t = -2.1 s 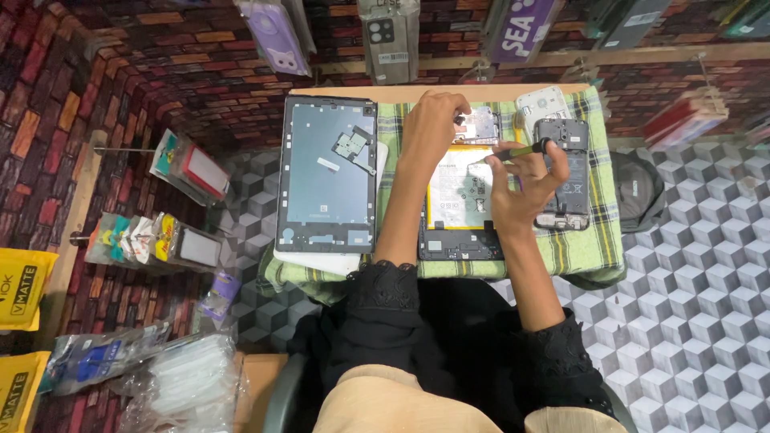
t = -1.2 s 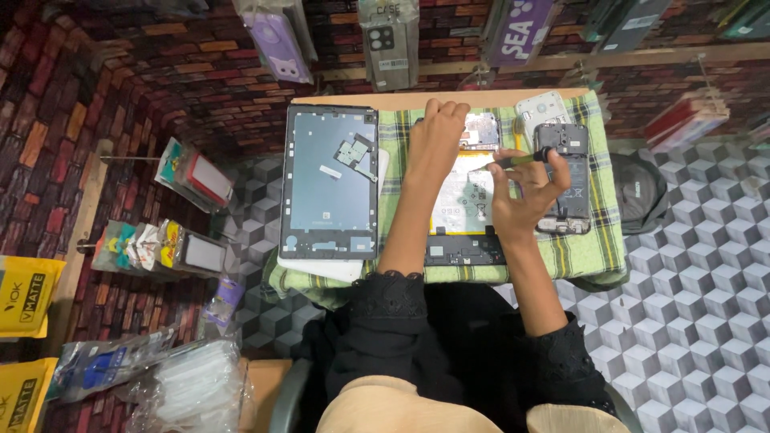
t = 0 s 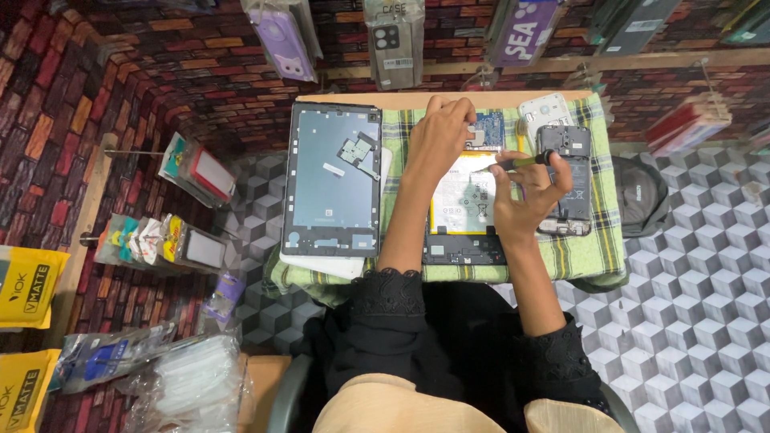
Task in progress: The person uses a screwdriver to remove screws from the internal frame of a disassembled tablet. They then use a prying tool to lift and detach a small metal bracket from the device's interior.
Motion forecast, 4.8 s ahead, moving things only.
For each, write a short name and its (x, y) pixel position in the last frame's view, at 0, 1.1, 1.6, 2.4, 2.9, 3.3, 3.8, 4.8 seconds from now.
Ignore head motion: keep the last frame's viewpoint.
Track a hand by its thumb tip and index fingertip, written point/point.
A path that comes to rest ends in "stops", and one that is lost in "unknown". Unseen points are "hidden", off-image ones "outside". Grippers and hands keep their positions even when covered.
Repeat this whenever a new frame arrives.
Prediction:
green screwdriver with black cap: (521, 161) (520, 120) (488, 156) (477, 158) (475, 155) (483, 151) (476, 153) (475, 155)
left hand: (465, 122)/(468, 120) (455, 123)/(454, 116) (457, 130)/(456, 120) (456, 130)/(455, 119) (456, 131)/(455, 118) (457, 146)/(454, 119) (456, 150)/(452, 119) (450, 151)/(452, 120)
right hand: (495, 165)/(548, 154) (514, 139)/(529, 99) (488, 162)/(484, 149) (480, 168)/(476, 158) (479, 164)/(473, 145) (484, 159)/(478, 142) (477, 160)/(475, 150) (475, 162)/(474, 147)

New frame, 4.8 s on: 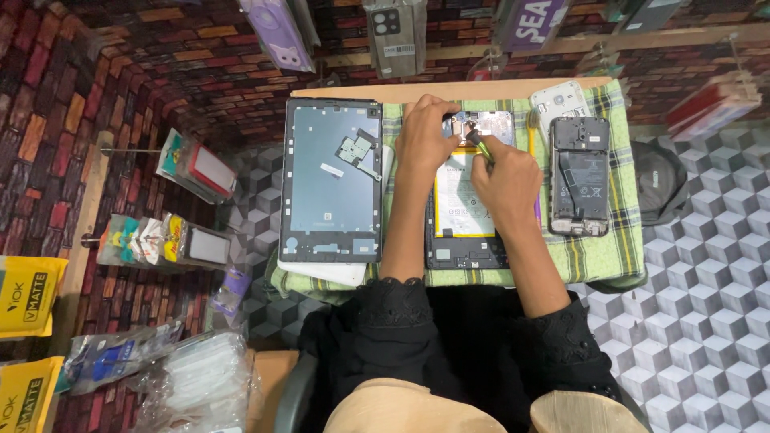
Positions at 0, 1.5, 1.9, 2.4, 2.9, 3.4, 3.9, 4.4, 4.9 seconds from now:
green screwdriver with black cap: (482, 147) (485, 149) (487, 148) (482, 149) (487, 150) (475, 160) (495, 153) (468, 167) (466, 170)
left hand: (456, 142)/(458, 109) (458, 140)/(457, 111) (459, 140)/(459, 111) (462, 139)/(460, 110) (463, 135)/(453, 109) (463, 137)/(454, 110) (465, 127)/(453, 109) (426, 98)/(429, 88) (444, 132)/(440, 129)
right hand: (482, 154)/(481, 138) (487, 156)/(481, 141) (489, 157)/(485, 146) (486, 160)/(479, 139) (489, 156)/(484, 143) (484, 166)/(479, 145) (493, 155)/(492, 139) (469, 167)/(448, 143) (469, 172)/(451, 150)

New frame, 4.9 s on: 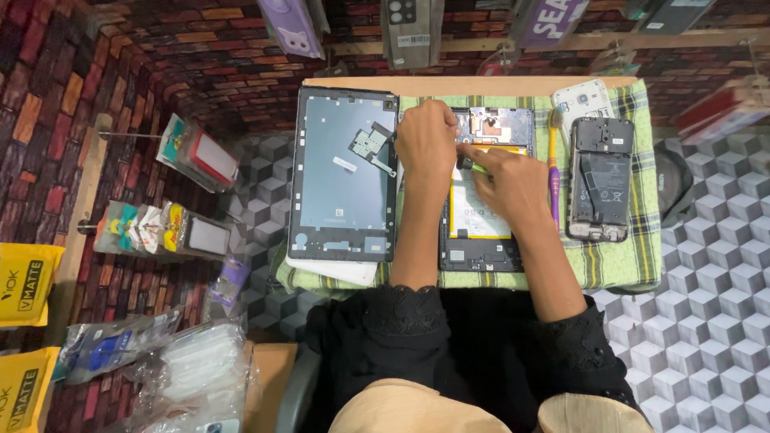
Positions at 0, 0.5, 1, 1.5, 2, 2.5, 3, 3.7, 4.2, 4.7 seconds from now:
green screwdriver with black cap: (475, 167) (470, 173) (468, 172) (466, 172) (464, 177) (461, 177) (459, 176) (459, 177) (458, 177) (470, 169)
left hand: (454, 127)/(451, 124) (441, 131)/(443, 134) (435, 129)/(436, 133) (439, 127)/(435, 131) (435, 132)/(437, 134) (434, 129)/(434, 135) (437, 131)/(433, 134) (428, 134)/(425, 136) (432, 136)/(426, 136) (438, 129)/(437, 128)
right hand: (478, 170)/(460, 146) (477, 175)/(458, 150) (472, 178)/(458, 151) (471, 176)/(453, 150) (470, 179)/(452, 154) (465, 180)/(451, 157) (464, 180)/(445, 153) (462, 180)/(446, 156) (460, 177)/(448, 157) (477, 169)/(458, 139)

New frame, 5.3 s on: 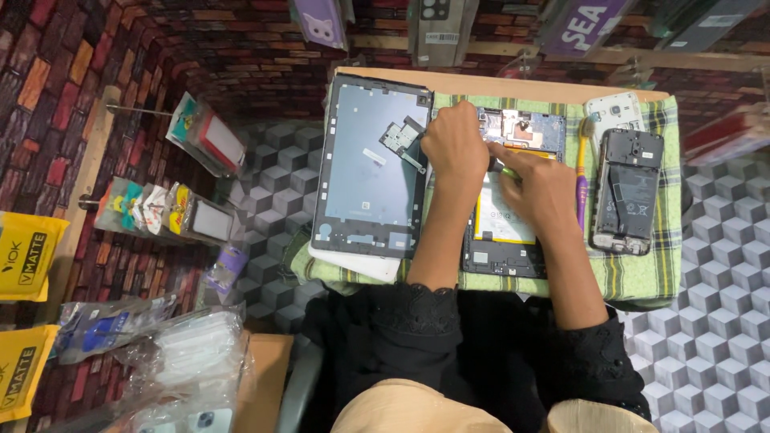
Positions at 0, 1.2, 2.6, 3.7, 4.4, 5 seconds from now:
green screwdriver with black cap: (505, 171) (495, 162) (489, 157) (482, 158) (458, 169) (494, 158)
left hand: (474, 133)/(468, 128) (466, 125)/(459, 124) (459, 136)/(450, 122) (456, 132)/(451, 127) (452, 129)/(452, 129) (460, 125)/(453, 128)
right hand: (505, 175)/(491, 144) (502, 166)/(485, 135) (489, 159)/(484, 141) (483, 160)/(473, 137) (475, 163)/(465, 137) (497, 160)/(485, 127)

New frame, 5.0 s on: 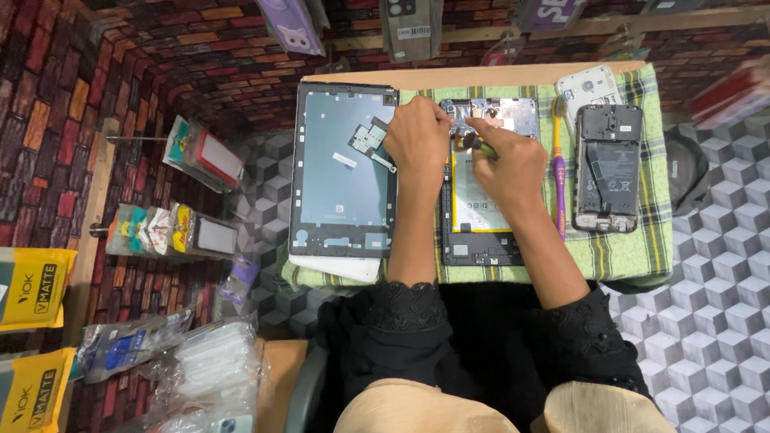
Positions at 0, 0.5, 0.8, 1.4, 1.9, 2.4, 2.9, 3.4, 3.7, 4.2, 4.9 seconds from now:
green screwdriver with black cap: (482, 147) (472, 147) (472, 146) (473, 144) (468, 142) (459, 147) (469, 142) (476, 143) (487, 136) (488, 132) (474, 136)
left hand: (446, 118)/(440, 122) (448, 122)/(441, 121) (449, 129)/(439, 119) (437, 132)/(429, 120) (434, 133)/(424, 120) (438, 128)/(426, 121) (438, 132)/(425, 122) (425, 112)/(430, 113) (435, 128)/(428, 125) (423, 122)/(422, 121) (439, 124)/(426, 124)
right hand: (485, 149)/(469, 117) (472, 149)/(459, 125) (474, 149)/(462, 125) (475, 144)/(465, 117) (472, 142)/(461, 122) (459, 146)/(454, 139) (471, 144)/(466, 129) (474, 143)/(470, 128) (483, 135)/(482, 124) (485, 133)/(484, 123) (476, 136)/(468, 137)

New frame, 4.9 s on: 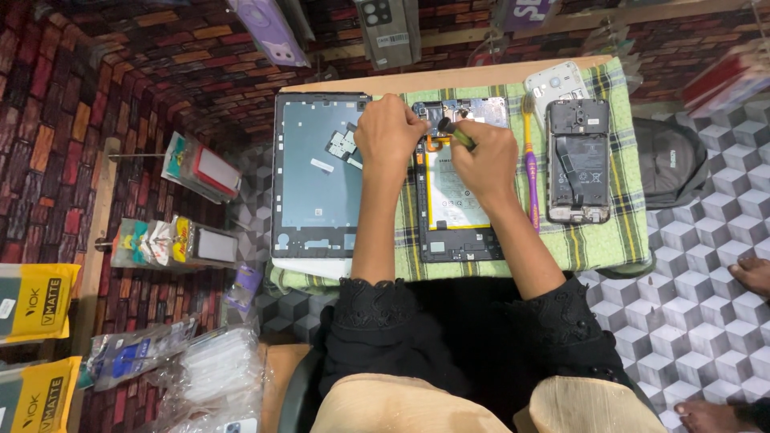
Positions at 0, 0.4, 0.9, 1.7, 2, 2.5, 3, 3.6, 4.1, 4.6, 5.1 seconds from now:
green screwdriver with black cap: (460, 136) (464, 133) (467, 133) (475, 123) (472, 123) stops
left hand: (426, 126)/(413, 127) (410, 120)/(406, 116) (414, 108)/(418, 108) (427, 129)/(410, 118) (421, 131)/(405, 121) (413, 125)/(406, 126) (410, 121)/(409, 113) (411, 132)/(406, 126) (421, 126)/(408, 127) (419, 131)/(409, 127) (412, 134)/(404, 128)
right hand: (462, 136)/(455, 138) (464, 132)/(462, 131) (463, 132)/(462, 124) (472, 126)/(459, 112) (469, 123)/(457, 113) (467, 125)/(455, 116) (470, 126)/(459, 117) (467, 127)/(458, 120) (469, 127)/(459, 117) (468, 127)/(457, 115) (467, 128)/(459, 122)

